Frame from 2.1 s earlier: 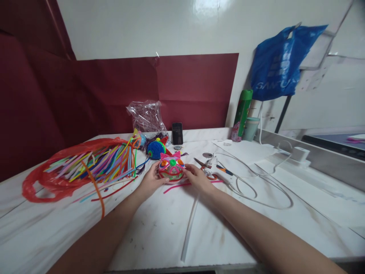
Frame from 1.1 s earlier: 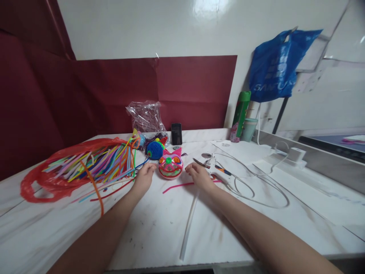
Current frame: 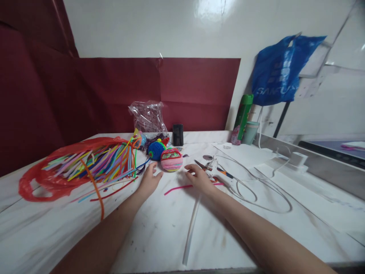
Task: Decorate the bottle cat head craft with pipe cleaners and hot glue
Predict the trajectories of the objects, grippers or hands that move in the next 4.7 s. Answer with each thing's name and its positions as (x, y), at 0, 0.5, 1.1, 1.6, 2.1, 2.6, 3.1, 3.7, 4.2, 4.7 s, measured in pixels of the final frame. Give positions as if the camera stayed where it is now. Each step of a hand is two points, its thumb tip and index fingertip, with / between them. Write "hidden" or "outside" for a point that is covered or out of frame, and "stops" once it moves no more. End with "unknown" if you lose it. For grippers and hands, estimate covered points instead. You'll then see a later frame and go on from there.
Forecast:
pink pipe-cleaner cat head craft: (171, 161) (169, 161) (173, 166) (175, 166) (177, 166) (176, 165) (176, 167) (176, 168) (175, 168) (171, 168)
left hand: (162, 173)/(158, 165) (162, 173)/(156, 164) (170, 174)/(164, 164) (172, 177)/(165, 166) (173, 178)/(166, 166) (170, 179)/(162, 161) (169, 180)/(163, 161) (169, 181)/(163, 161) (169, 178)/(163, 162) (166, 171)/(162, 160)
right hand: (187, 173)/(184, 169) (173, 167)/(175, 152) (181, 177)/(185, 172) (180, 173)/(187, 170) (179, 173)/(187, 168) (181, 172)/(185, 160) (183, 175)/(181, 163) (183, 173)/(181, 163) (183, 173)/(180, 163) (181, 174)/(178, 167)

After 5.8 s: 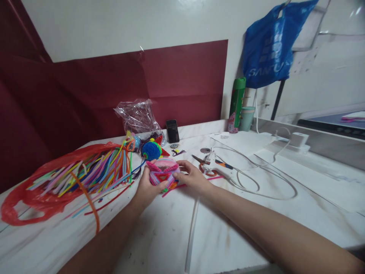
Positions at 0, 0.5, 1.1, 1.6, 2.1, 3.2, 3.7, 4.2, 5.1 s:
left hand: (167, 181)/(156, 161) (161, 176)/(155, 162) (158, 171)/(156, 167) (157, 170)/(156, 168) (151, 169)/(153, 167) (154, 174)/(151, 165) (155, 174)/(151, 164) (159, 171)/(159, 171) (168, 180)/(161, 165)
right hand: (173, 174)/(174, 165) (176, 173)/(174, 165) (178, 172)/(175, 168) (178, 173)/(176, 169) (177, 173)/(175, 161) (176, 177)/(176, 158) (176, 176)/(176, 160) (176, 166)/(180, 171) (176, 176)/(177, 165)

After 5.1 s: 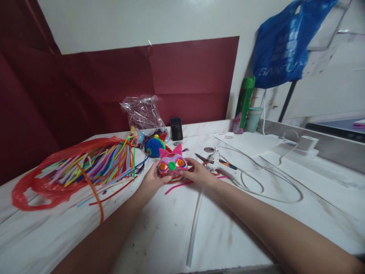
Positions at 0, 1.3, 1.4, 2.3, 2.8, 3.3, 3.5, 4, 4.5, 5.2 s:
pink pipe-cleaner cat head craft: (172, 164) (170, 167) (170, 167) (172, 169) (171, 170) (166, 171) (169, 174) (171, 178) (167, 176) (167, 174)
left hand: (172, 176)/(165, 160) (171, 175)/(162, 162) (173, 177)/(162, 161) (173, 183)/(161, 161) (171, 178)/(160, 160) (166, 177)/(158, 158) (168, 187)/(163, 159) (172, 194)/(165, 161) (170, 191)/(165, 161) (167, 183)/(164, 159)
right hand: (179, 172)/(180, 162) (175, 179)/(178, 166) (175, 179)/(178, 166) (175, 182)/(179, 168) (176, 182)/(179, 168) (178, 180)/(177, 170) (181, 181)/(177, 170) (183, 182)/(181, 173) (185, 172)/(183, 166) (223, 159)/(222, 160)

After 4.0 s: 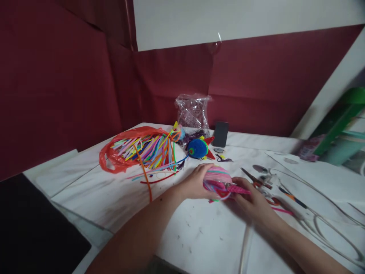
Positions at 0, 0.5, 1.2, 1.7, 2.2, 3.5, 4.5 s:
pink pipe-cleaner cat head craft: (218, 183) (216, 181) (215, 178) (214, 177) (215, 177) (222, 181) (226, 184)
white hot glue gun: (275, 187) (275, 187) (275, 187) (279, 180) hidden (268, 211) (270, 220)
left hand: (220, 201)/(215, 165) (217, 197)/(216, 165) (213, 188)/(214, 162) (213, 185)/(215, 162) (215, 189)/(218, 164) (214, 190)/(222, 166) (215, 193)/(227, 172)
right hand: (232, 194)/(229, 183) (240, 185)/(236, 176) (291, 185)/(288, 186) (284, 189)/(280, 186) unknown

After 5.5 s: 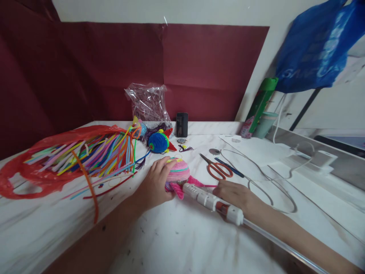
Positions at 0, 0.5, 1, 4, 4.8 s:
pink pipe-cleaner cat head craft: (177, 176) (175, 175) (174, 175) (168, 174) (168, 175)
white hot glue gun: (211, 202) (210, 200) (210, 197) (216, 182) (213, 187)
left hand: (170, 187)/(178, 162) (173, 186)/(175, 161) (173, 186)/(174, 160) (165, 188)/(169, 159) (164, 189)/(170, 159)
right hand: (216, 204)/(214, 206) (216, 201)/(213, 204) (216, 198)/(212, 200) (219, 189)/(226, 194) (217, 193)/(227, 198)

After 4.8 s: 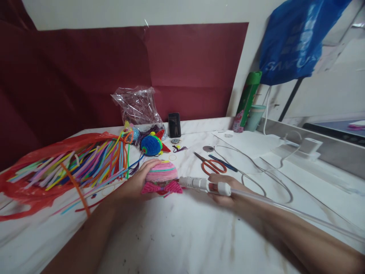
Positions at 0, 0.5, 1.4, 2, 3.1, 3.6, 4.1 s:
white hot glue gun: (205, 186) (204, 186) (204, 185) (204, 185) (209, 171) (211, 166) (205, 165)
left hand: (158, 193)/(162, 162) (159, 193)/(162, 162) (160, 194)/(162, 163) (160, 193)/(162, 163) (159, 193)/(162, 162) (160, 190)/(158, 160) (164, 181)/(151, 163)

